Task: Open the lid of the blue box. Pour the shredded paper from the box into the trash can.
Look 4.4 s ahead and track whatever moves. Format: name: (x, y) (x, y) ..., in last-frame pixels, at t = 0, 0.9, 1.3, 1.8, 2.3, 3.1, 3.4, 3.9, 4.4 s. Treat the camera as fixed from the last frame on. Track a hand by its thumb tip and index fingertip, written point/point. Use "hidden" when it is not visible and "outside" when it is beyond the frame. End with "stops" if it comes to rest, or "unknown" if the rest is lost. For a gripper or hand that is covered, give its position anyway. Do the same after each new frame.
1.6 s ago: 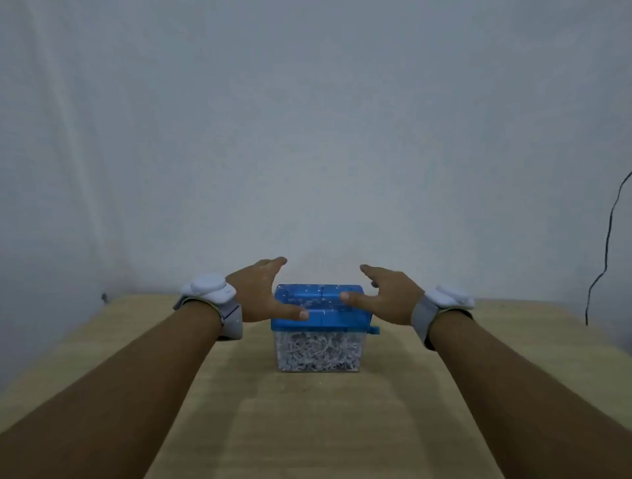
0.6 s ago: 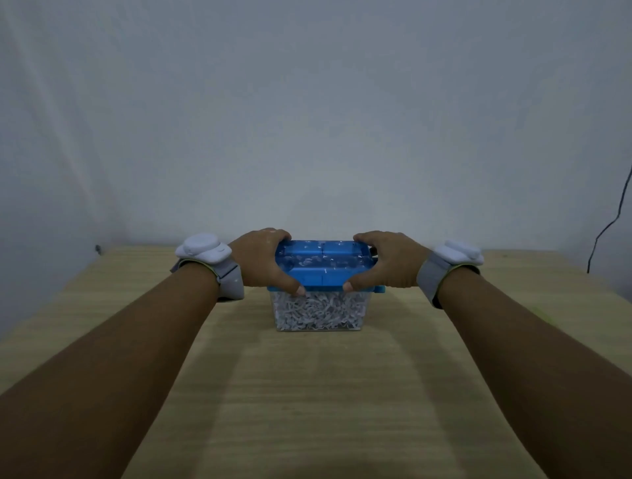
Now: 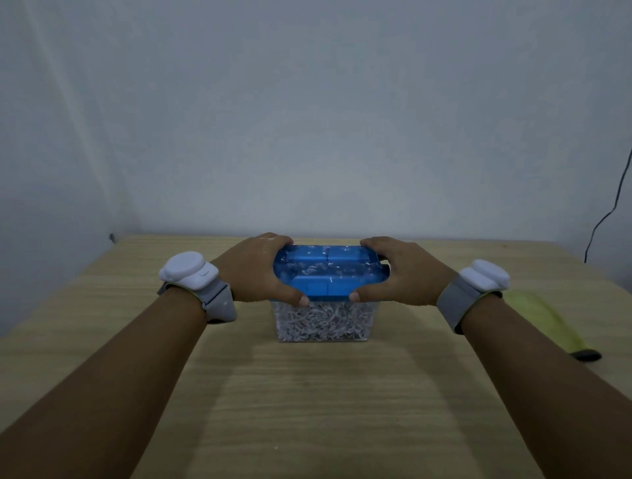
blue shredder lid: (327, 272) (333, 257) (341, 336) (339, 402) (332, 391) stops
clear plastic box: (324, 318) (324, 318) (324, 318) (324, 318) (324, 318) (324, 318) (324, 318) (327, 305) (402, 289)
shredded white paper: (324, 321) (324, 321) (324, 321) (324, 321) (324, 321) (324, 321) (324, 321) (328, 306) (402, 289)
left hand: (309, 298)/(295, 239) (314, 296)/(295, 224) (314, 401)/(303, 287) outside/(307, 360) (314, 458)/(306, 349) (306, 362)/(284, 285) (319, 325)/(299, 244) (321, 323)/(310, 248) (395, 310)/(384, 227)
right hand: (350, 296)/(359, 240) (364, 290)/(367, 220) (389, 390)/(378, 287) (376, 471)/(368, 352) (363, 447)/(358, 345) (366, 341)/(381, 278) (338, 319)/(351, 245) (338, 320)/(346, 252) (414, 309)/(429, 235)

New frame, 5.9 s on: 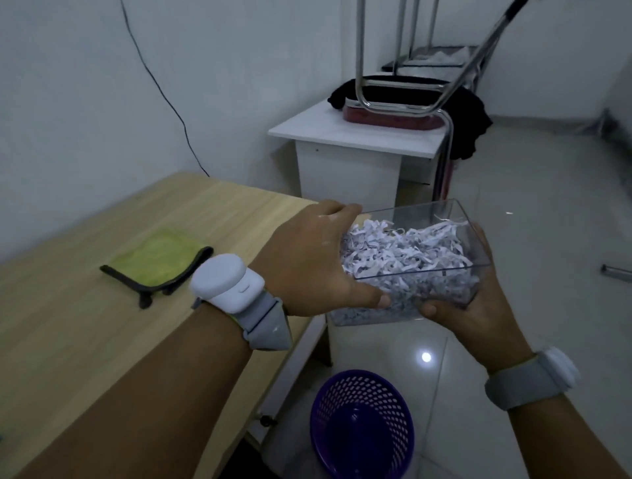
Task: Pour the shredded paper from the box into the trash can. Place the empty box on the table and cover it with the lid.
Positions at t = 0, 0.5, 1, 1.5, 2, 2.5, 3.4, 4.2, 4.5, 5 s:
clear plastic box: (410, 265) (428, 315) (405, 362) (380, 403) (371, 412) (393, 374) (426, 292) (259, 234) (182, 260) outside
shredded white paper: (408, 269) (428, 316) (406, 363) (380, 398) (353, 424) (356, 424) (356, 424) hidden hidden hidden
left hand: (393, 297)/(362, 207) (421, 346)/(387, 260) (402, 354)/(371, 289) (389, 342)/(375, 299) (387, 339)/(374, 297) (388, 334)/(375, 290) (407, 332)/(380, 254) (250, 255)/(219, 177) (174, 279)/(141, 202) outside
right hand: (416, 305)/(458, 227) (414, 346)/(400, 313) (406, 381)/(400, 360) (365, 412)/(399, 402) (365, 428)/(402, 403) (391, 389)/(406, 369) (432, 324)/(404, 286) (271, 256)/(256, 144) (193, 284)/(159, 186) outside

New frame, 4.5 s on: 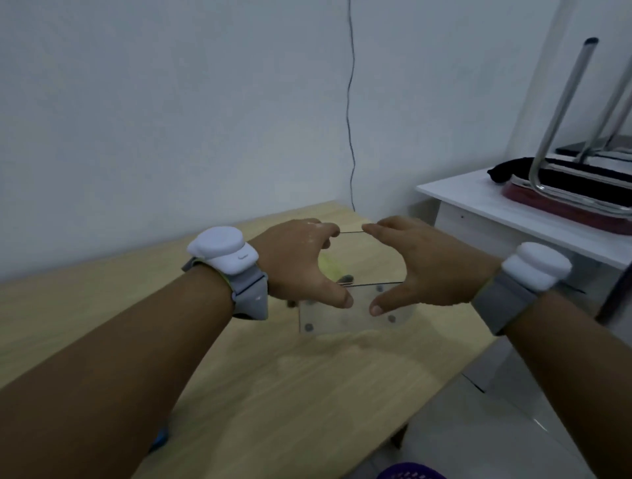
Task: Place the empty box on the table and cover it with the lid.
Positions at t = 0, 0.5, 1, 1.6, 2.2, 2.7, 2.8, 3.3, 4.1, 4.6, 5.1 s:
blue shredder lid: (158, 437) (158, 437) (158, 437) (158, 437) (158, 437) (51, 448) (50, 448) (5, 337) (39, 299) (51, 300) (50, 300)
clear plastic box: (357, 283) (205, 278) (81, 318) (69, 334) (62, 358) stops
left hand: (353, 298)/(343, 226) (196, 291)/(182, 218) (68, 331)/(45, 255) (47, 350)/(30, 275) outside/(1, 393) outside outside outside outside outside outside
right hand: (369, 310)/(363, 219) (211, 302)/(214, 216) (91, 338)/(99, 252) (75, 352)/(79, 265) (91, 414)/(99, 339) outside/(78, 362) outside/(79, 361) (93, 369)/(48, 254) (103, 313)/(72, 235) (111, 315)/(82, 241) (107, 321)/(103, 236)

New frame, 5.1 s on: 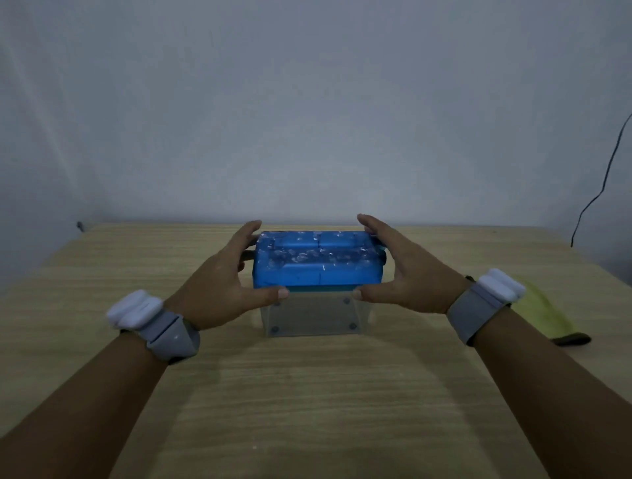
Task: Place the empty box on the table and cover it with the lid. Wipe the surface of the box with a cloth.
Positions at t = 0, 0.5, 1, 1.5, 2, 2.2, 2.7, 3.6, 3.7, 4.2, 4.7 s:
yellow cloth with dark trim: (542, 314) (542, 314) (542, 314) (531, 305) (541, 305) (548, 307) (562, 286) (535, 211) (516, 206) (432, 237) (370, 247)
left hand: (290, 295)/(261, 220) (362, 365)/(351, 311) (478, 394)/(454, 338) (488, 393)/(461, 335) (488, 393)/(462, 336) (489, 392)/(462, 336) (485, 391)/(457, 333) (450, 264)/(439, 190) (435, 261)/(442, 196) (248, 264)/(218, 239) (298, 335)/(271, 290)
right hand: (353, 293)/(360, 216) (407, 324)/(418, 277) (475, 303)/(488, 289) (523, 291)/(541, 289) (525, 297)/(544, 307) (528, 288)/(543, 294) (501, 252)/(491, 253) (442, 184)/(423, 225) (417, 205)/(409, 218) (395, 229)/(384, 219) (388, 273)/(351, 247)

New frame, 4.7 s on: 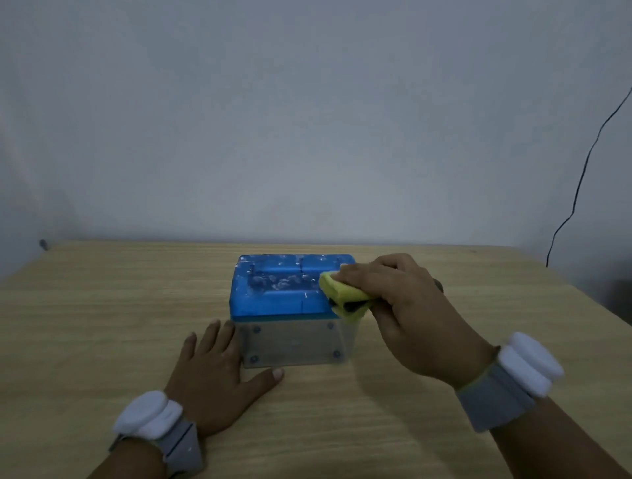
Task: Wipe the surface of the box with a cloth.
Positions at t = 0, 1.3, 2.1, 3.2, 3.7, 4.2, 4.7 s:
yellow cloth with dark trim: (354, 293) (374, 310) (366, 284) (332, 294) (298, 297) (262, 295) (308, 266)
right hand: (373, 301)/(334, 274) (382, 300)/(368, 264) (388, 294)/(360, 261) (318, 318)/(296, 281) (285, 324)/(258, 292) (252, 318)/(219, 296) (332, 267)/(296, 259)

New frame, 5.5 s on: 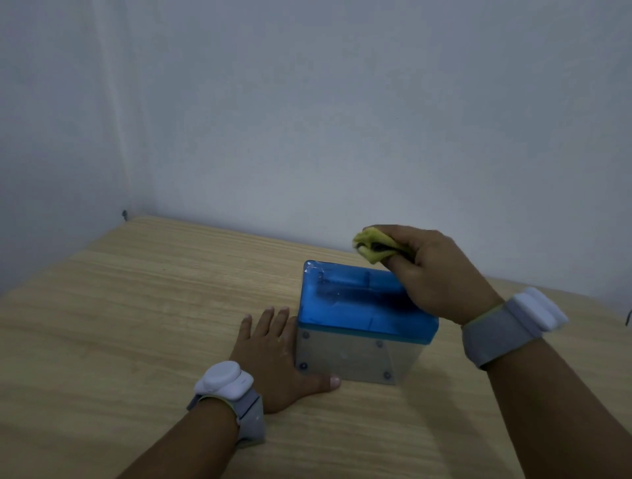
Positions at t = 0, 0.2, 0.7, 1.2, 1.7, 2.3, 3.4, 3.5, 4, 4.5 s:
yellow cloth with dark trim: (379, 246) (366, 273) (396, 276) (355, 286) (328, 265) (318, 252) (357, 298) (362, 304) (347, 300) (426, 307)
right hand: (384, 252)/(362, 234) (374, 274)/(345, 253) (403, 284)/(376, 264) (360, 291)/(330, 266) (343, 263)/(302, 254) (335, 254)/(301, 246) (356, 323)/(313, 303) (358, 329)/(318, 312) (329, 327)/(294, 302) (441, 334)/(424, 285)

